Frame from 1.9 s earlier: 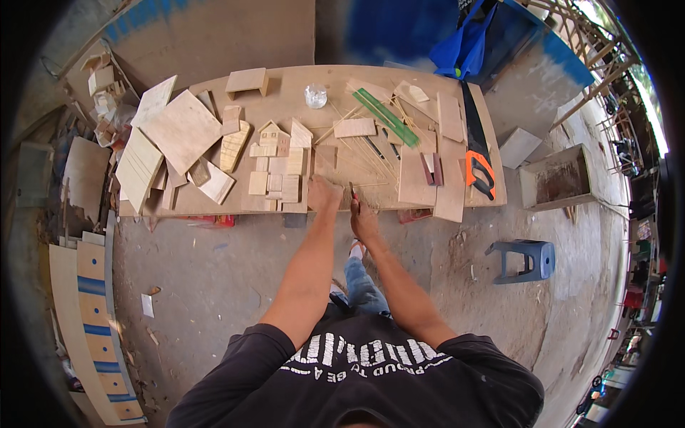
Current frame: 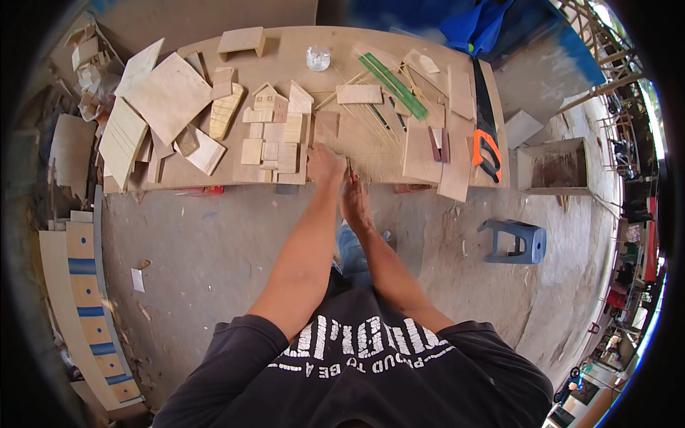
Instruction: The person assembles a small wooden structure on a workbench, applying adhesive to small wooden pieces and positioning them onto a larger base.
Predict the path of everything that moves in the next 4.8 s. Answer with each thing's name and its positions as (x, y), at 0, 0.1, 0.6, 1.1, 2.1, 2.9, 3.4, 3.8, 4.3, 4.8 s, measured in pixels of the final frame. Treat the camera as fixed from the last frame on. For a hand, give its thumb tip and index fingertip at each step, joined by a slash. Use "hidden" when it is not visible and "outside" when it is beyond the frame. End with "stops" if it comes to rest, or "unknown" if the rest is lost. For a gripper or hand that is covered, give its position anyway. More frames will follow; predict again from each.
red utility knife: (352, 174) (350, 174) (350, 168) (352, 172) (353, 186) (360, 180) (386, 178) (399, 175) (370, 150) (354, 130)
left hand: (335, 156)/(321, 149) (334, 157)/(320, 149) (335, 155)/(321, 148) (340, 156)/(321, 151) (345, 169)/(346, 168) (342, 168)/(342, 165) (328, 145)/(326, 134) (322, 144)/(320, 135) (498, 368)/(529, 358) (331, 219)/(328, 200)
right hand: (344, 178)/(348, 182) (343, 178)/(348, 185) (346, 173)/(346, 185) (351, 171)/(348, 189) (352, 187)/(352, 203) (358, 182)/(358, 198) (387, 181)/(382, 199) (399, 176)/(393, 195) (358, 161)/(366, 164) (345, 143)/(354, 143)

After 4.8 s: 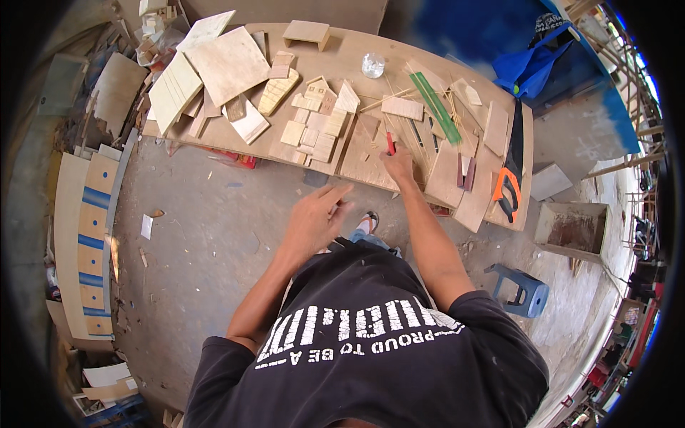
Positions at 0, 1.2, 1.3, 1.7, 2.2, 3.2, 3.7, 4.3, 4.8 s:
red utility knife: (390, 141) (393, 157) (392, 165) (394, 172) (385, 164) (377, 165) stops
left hand: (347, 208)/(348, 191) (358, 165)/(362, 159) (361, 165)/(365, 157) (370, 170)/(370, 168) (370, 172)/(371, 167) (361, 164)/(357, 163) (366, 160)/(362, 160) (368, 171)/(368, 168) (368, 171)/(370, 167)
right hand: (379, 151)/(387, 153) (389, 165)/(392, 164) (390, 172)/(393, 170) (395, 179)/(398, 175) (384, 169)/(388, 167) (376, 170)/(381, 167) stops

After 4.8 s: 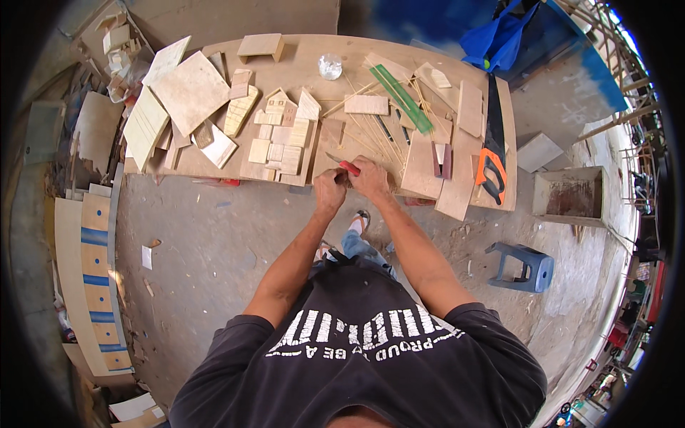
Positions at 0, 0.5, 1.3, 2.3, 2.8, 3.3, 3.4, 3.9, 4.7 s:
red utility knife: (348, 166) (351, 166) (364, 164) (356, 187) (354, 187) (355, 187) (355, 187) (354, 182) (373, 171)
left hand: (343, 174)/(344, 170) (338, 168)/(329, 171) (346, 172)/(326, 171) (347, 170)/(330, 169) stops
right hand: (350, 170)/(352, 167) (350, 170)/(354, 167) (357, 168)/(363, 170) (353, 189)/(353, 201) (351, 190)/(352, 202) (352, 187)/(349, 205) (352, 187)/(349, 206) (352, 179)/(350, 195) (373, 179)/(380, 176)

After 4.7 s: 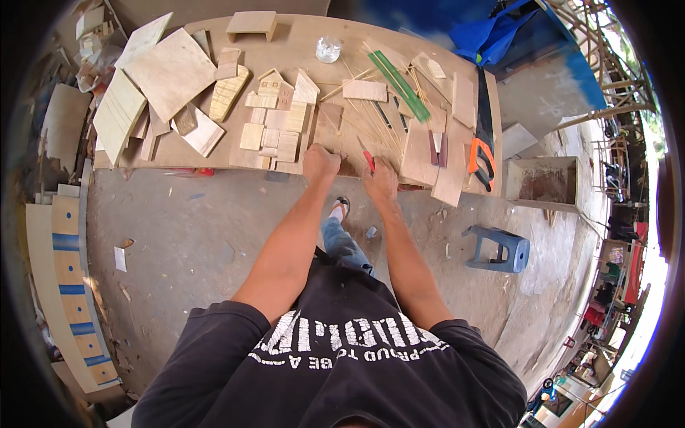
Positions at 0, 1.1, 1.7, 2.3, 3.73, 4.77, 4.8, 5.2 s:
red utility knife: (368, 158) (348, 151) (339, 161) (337, 138) (351, 148) (362, 157) (362, 157) (355, 153)
left hand: (343, 156)/(325, 155) (339, 156)/(323, 162) (326, 154)/(322, 164) (327, 160)/(324, 162) (330, 157)/(326, 153) (339, 158)/(340, 155) stops
right hand: (368, 166)/(374, 163) (353, 156)/(351, 151) (343, 166)/(346, 160) (345, 145)/(344, 137) (353, 150)/(355, 147) (367, 163)/(368, 157) (366, 163)/(368, 157) (354, 156)/(355, 152)

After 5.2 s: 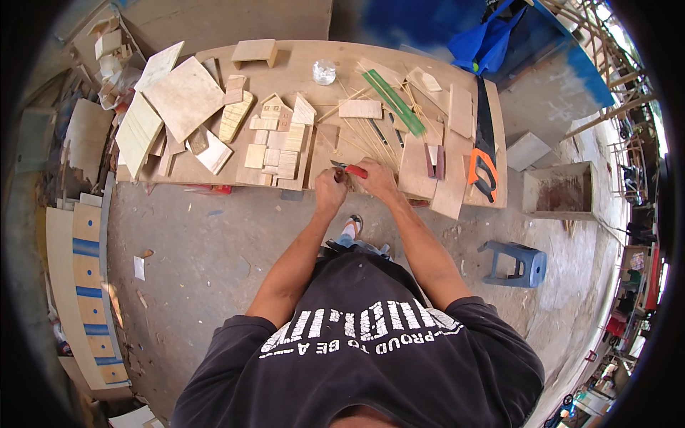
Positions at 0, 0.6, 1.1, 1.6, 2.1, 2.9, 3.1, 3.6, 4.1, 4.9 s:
red utility knife: (354, 170) (345, 169) (349, 167) (347, 168) (346, 171) (347, 170) (346, 170) (377, 165) (352, 189) (352, 190)
left hand: (342, 175)/(340, 173) (345, 175)/(340, 175) (342, 175)/(338, 174) (344, 176)/(340, 174) (342, 176)/(340, 174) (339, 174)/(325, 178) stops
right hand: (353, 173)/(355, 169) (350, 173)/(346, 169) (347, 171)/(349, 168) (350, 172)/(350, 168) (351, 174)/(349, 170) (351, 175)/(349, 169) (349, 176)/(347, 171) (365, 170)/(371, 174) (350, 191)/(348, 201) (349, 189)/(348, 201)

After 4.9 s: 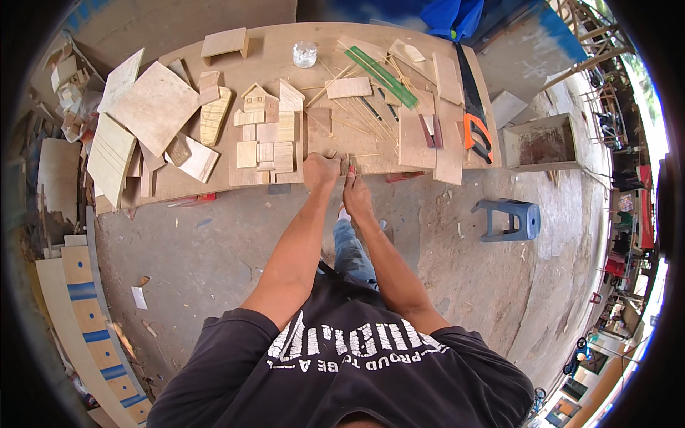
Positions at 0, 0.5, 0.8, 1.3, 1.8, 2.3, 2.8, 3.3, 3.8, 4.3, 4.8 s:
red utility knife: (351, 172) (350, 173) (350, 173) (349, 167) (376, 157) (362, 143) (360, 146) (361, 167) (360, 171) (373, 166) (346, 151)
left hand: (342, 157)/(322, 164) (342, 157)/(323, 164) (342, 159)/(326, 164) (341, 157)/(326, 163) (342, 155)/(325, 160) (341, 156)/(326, 164) (335, 156)/(326, 163) (348, 171)/(349, 161) (346, 172)/(350, 161) (343, 165)/(341, 161) (333, 165)/(332, 164)
right hand: (349, 171)/(348, 184) (348, 172)/(346, 188) (348, 173)/(346, 191) (348, 166)/(344, 179) (366, 159)/(369, 165) (368, 151)/(369, 145) (365, 151)/(368, 146) (363, 168)/(364, 180) (359, 172)/(360, 175) (369, 172)/(372, 181) (350, 157)/(352, 152)

